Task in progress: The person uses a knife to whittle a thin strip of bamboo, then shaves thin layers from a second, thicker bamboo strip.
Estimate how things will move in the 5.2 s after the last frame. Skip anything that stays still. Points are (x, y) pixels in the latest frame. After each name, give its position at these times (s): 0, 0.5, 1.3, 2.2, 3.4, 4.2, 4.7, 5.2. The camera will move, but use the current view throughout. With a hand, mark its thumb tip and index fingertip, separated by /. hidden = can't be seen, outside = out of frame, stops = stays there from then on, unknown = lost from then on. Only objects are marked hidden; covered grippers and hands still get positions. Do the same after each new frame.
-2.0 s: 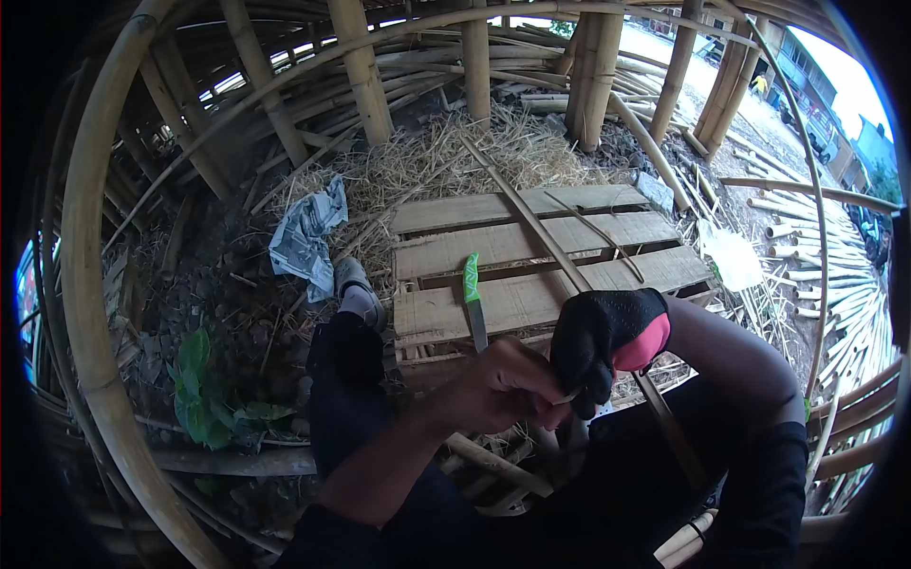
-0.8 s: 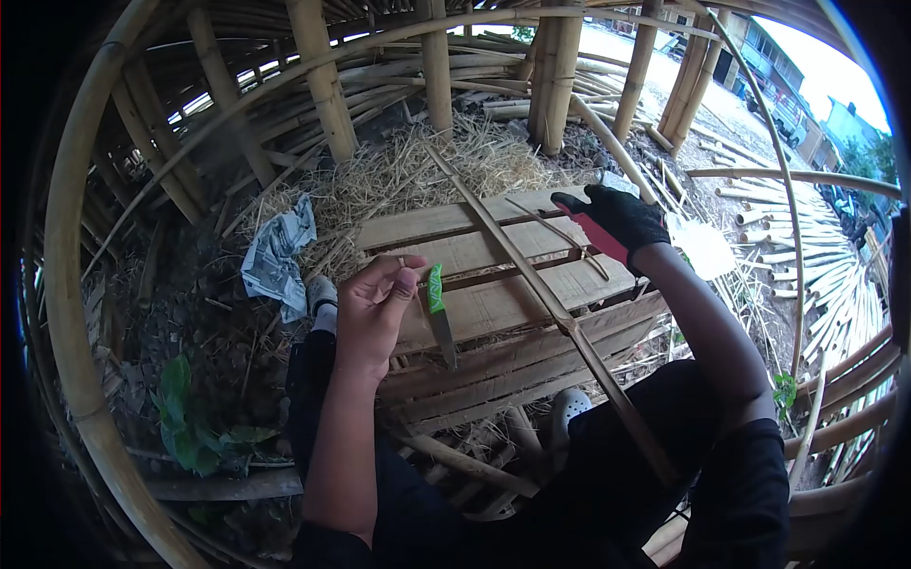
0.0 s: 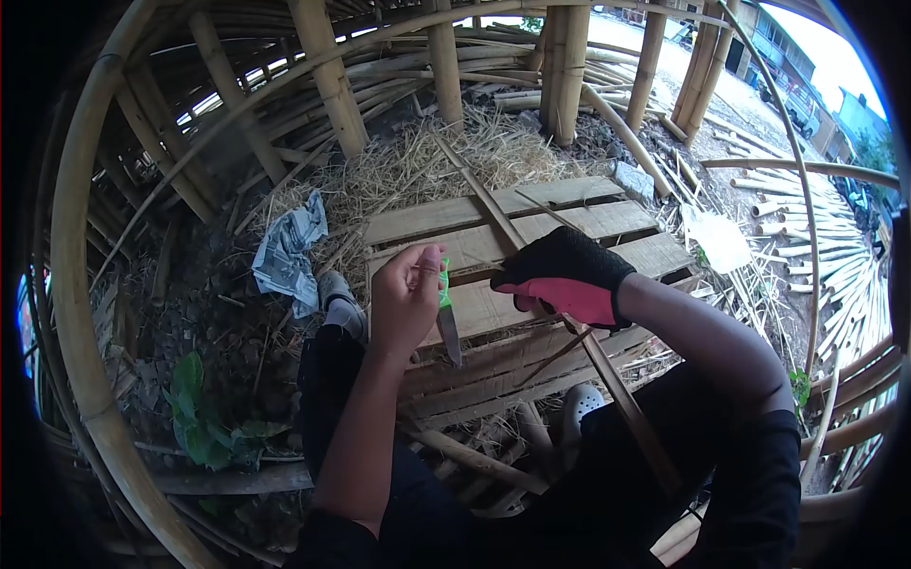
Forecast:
green-handled knife: (446, 310) (444, 306) (413, 276) (362, 274) (417, 310) (425, 290) (433, 303) (431, 303)
thin bamboo sliver: (477, 263) (498, 251) hidden (473, 236) (477, 316) (496, 287) stops
left hand: (439, 245)/(445, 262) (447, 280)/(425, 289) (433, 263)/(435, 263) (426, 276)/(402, 263) (462, 299)/(479, 301) (461, 296)/(460, 274) (472, 310)/(471, 286) (473, 309)/(472, 285)
right hand: (507, 288)/(507, 295) (519, 272)/(515, 279) (510, 281)/(515, 283) (516, 273)/(503, 256) (514, 294)/(502, 269) (543, 296)/(542, 281) (534, 293)/(536, 282) (540, 278)/(529, 269)

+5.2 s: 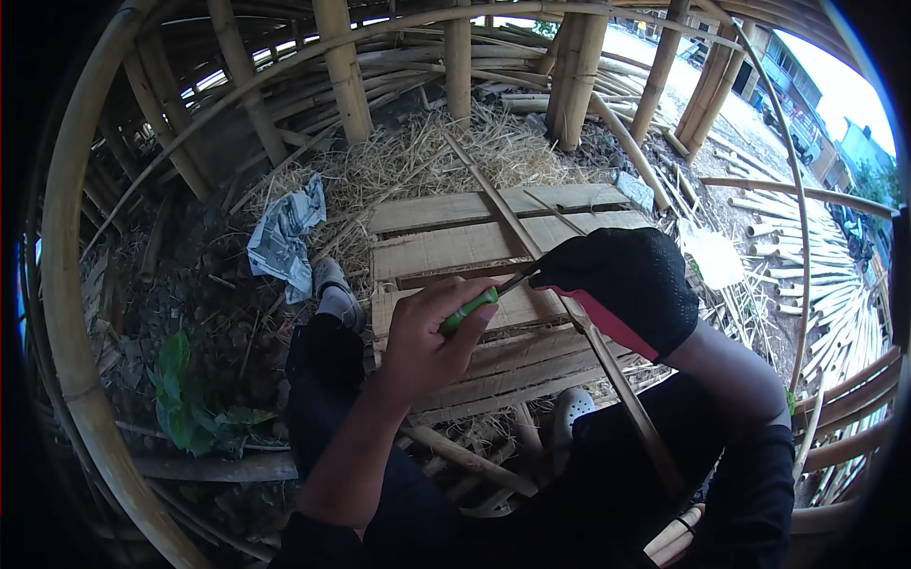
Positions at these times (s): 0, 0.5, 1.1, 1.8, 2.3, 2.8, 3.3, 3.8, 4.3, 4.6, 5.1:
green-handled knife: (498, 290) (484, 272) (496, 286) (483, 271) (492, 281) (494, 287) (476, 280) (491, 301) (489, 304) (485, 303) (481, 293)
thin bamboo sliver: (518, 282) (505, 273) (514, 280) (512, 266) (515, 275) (518, 281) (479, 245) (526, 269) (524, 274) (505, 288) (500, 276)
left hand: (493, 304)/(491, 280) (477, 285)/(478, 265) (491, 301)/(490, 275) (474, 276)/(490, 280) (486, 295)/(494, 288) (486, 299)/(494, 292) (477, 288)/(478, 311) (495, 301)/(490, 311) (490, 308)/(487, 312) (492, 308)/(480, 310) (478, 306)/(474, 287)
right hand: (562, 277)/(551, 268) (542, 271)/(530, 256) (557, 269)/(539, 264) (556, 268)/(541, 254) (551, 264)/(556, 232) (563, 269)/(579, 230) (556, 229)/(558, 191) (556, 235)/(557, 194) (537, 297)/(522, 220) (543, 282)/(537, 257) (539, 263)/(550, 238)

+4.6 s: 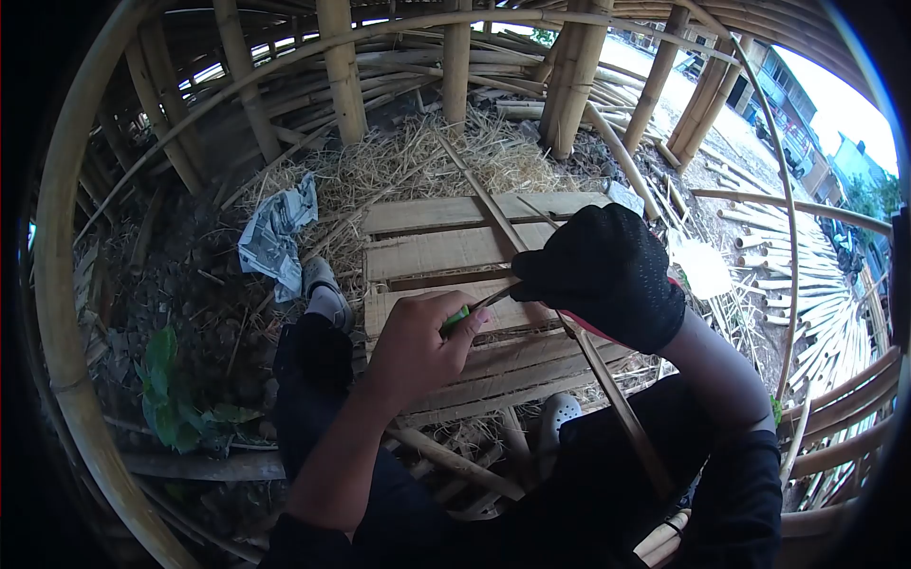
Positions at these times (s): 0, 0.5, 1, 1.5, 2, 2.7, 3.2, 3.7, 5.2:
green-handled knife: (480, 306) (477, 296) (472, 291) (487, 303) (482, 291) (475, 284) (458, 263) (464, 270) (463, 282)
thin bamboo sliver: (501, 292) (497, 280) (497, 282) (506, 291) (502, 279) (489, 275) (449, 216) (413, 229) (401, 278)
left hand: (487, 311)/(475, 313) (474, 309)/(470, 290) (476, 304)/(471, 280) (489, 317)/(491, 299) (486, 305)/(488, 289) (479, 296)/(479, 284) (459, 281)/(458, 243) (459, 277)/(459, 253) (429, 270)/(409, 234)
right hand: (538, 287)/(534, 262) (537, 268)/(548, 244) (541, 275)/(531, 254) (551, 272)/(536, 267) (542, 273)/(529, 259) (523, 268)/(526, 234) (489, 324)/(485, 284) (488, 321)/(477, 301) (486, 329)/(487, 300)

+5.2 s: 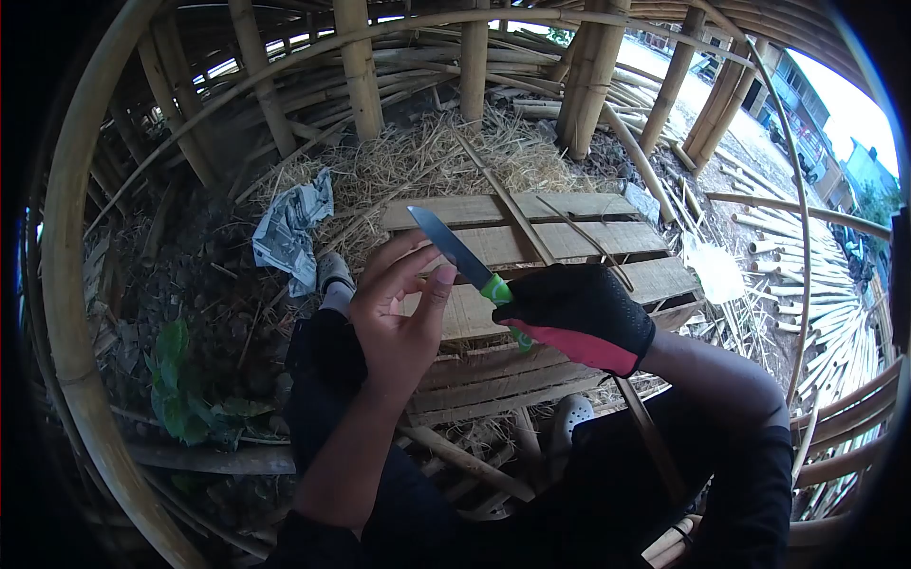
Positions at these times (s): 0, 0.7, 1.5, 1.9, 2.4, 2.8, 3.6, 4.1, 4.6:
green-handled knife: (487, 282) (507, 291) (508, 297) (520, 296) (522, 310) (516, 300) (516, 294) (531, 297) (526, 294)
thin bamboo sliver: (424, 276) (487, 302) (505, 303) (508, 300) (514, 307) (513, 306) (511, 304) hidden hidden
left hand: (452, 269)/(433, 231) (494, 299)/(490, 282) (500, 302)/(503, 306) (501, 305)/(506, 312) (508, 313)/(509, 307) (508, 312)/(510, 328) (502, 310)/(509, 314) (523, 334)/(507, 327) (507, 308)/(502, 304)
right hand: (508, 330)/(510, 300) (520, 329)/(508, 302) (523, 314)/(534, 310) (531, 335)/(534, 324) (525, 334)/(529, 320) (525, 338)/(539, 329) (527, 322)/(534, 312) (528, 327)/(535, 314) (526, 316)/(539, 305)

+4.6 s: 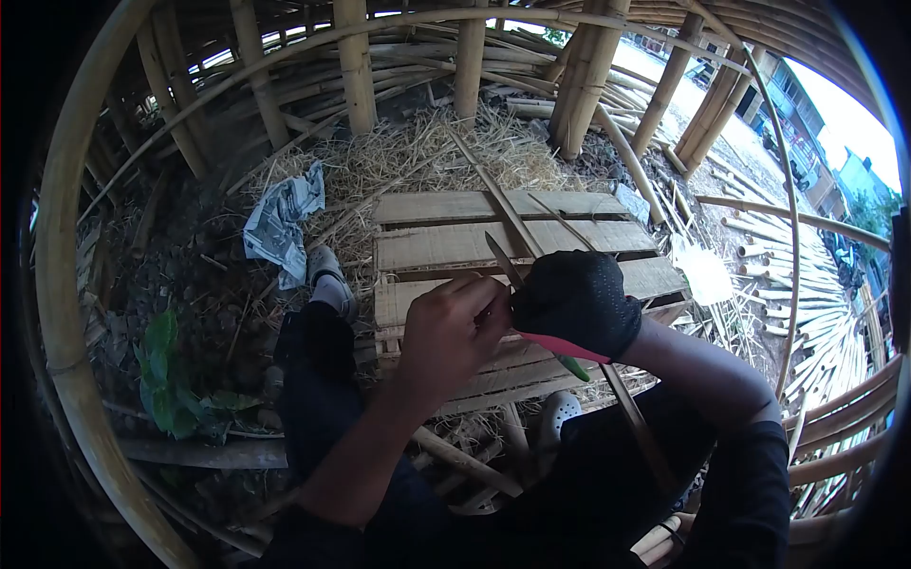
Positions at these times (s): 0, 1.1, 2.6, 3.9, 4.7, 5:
green-handled knife: (518, 287) (492, 267) (515, 282) (463, 272) (435, 265) (425, 276)
thin bamboo sliver: hidden (496, 246) (525, 281) (501, 272) (512, 280) (503, 274)
left hand: (500, 301)/(495, 297) (492, 282)/(485, 301) (507, 302)/(495, 317) (455, 275)/(478, 310) (502, 295)/(470, 294) (498, 290)/(459, 300)
right hand: (518, 310)/(531, 299) (571, 210)/(567, 188) (541, 271)/(526, 259) (510, 322)/(498, 298) (536, 282)/(502, 257) (528, 280)/(500, 256)

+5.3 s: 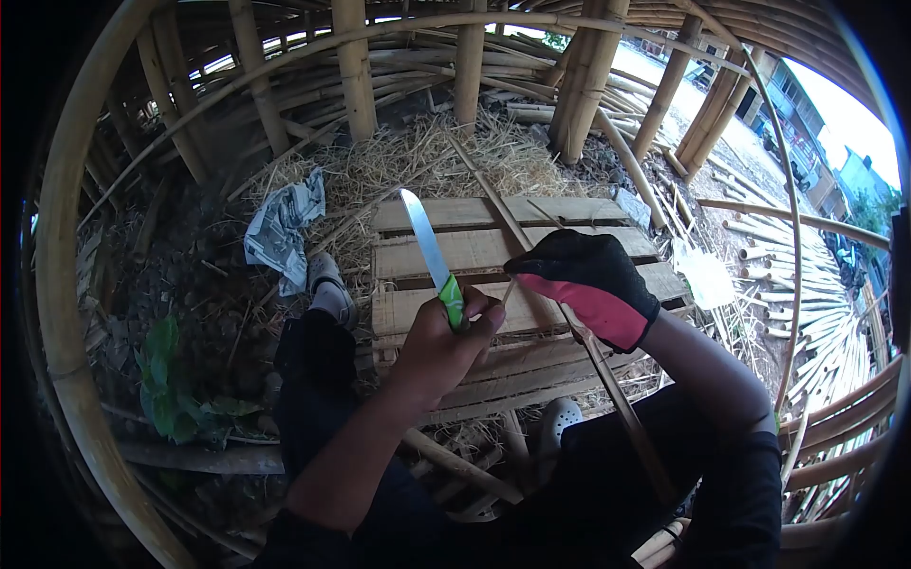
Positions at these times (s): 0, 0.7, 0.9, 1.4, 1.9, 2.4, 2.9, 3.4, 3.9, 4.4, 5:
green-handled knife: (446, 284) (494, 290) (503, 296) (503, 299) (506, 302) (425, 280) (469, 291) (485, 305) (504, 295) (499, 294) (505, 305)
thin bamboo sliver: (508, 290) (527, 279) (527, 281) (521, 290) (520, 293) (480, 279) (504, 331) (518, 349) (523, 281) (514, 284) (520, 301)
left hand: (501, 309)/(471, 314) (493, 306)/(505, 317) (501, 311)/(520, 314) (501, 312)/(517, 311) (503, 317)/(518, 315) (477, 283)/(477, 288) (497, 311)/(489, 323) (510, 336)/(504, 340) (505, 309)/(513, 302) (501, 309)/(519, 304) (497, 315)/(512, 306)
right hand: (531, 286)/(514, 265) (554, 260)/(554, 248) (554, 263)/(553, 253) (557, 279)/(544, 267) (545, 280)/(535, 268) (512, 292)/(507, 276) (518, 321)/(499, 304) (530, 328)/(522, 319) (539, 274)/(528, 254) (532, 271)/(520, 252) (546, 300)/(557, 274)

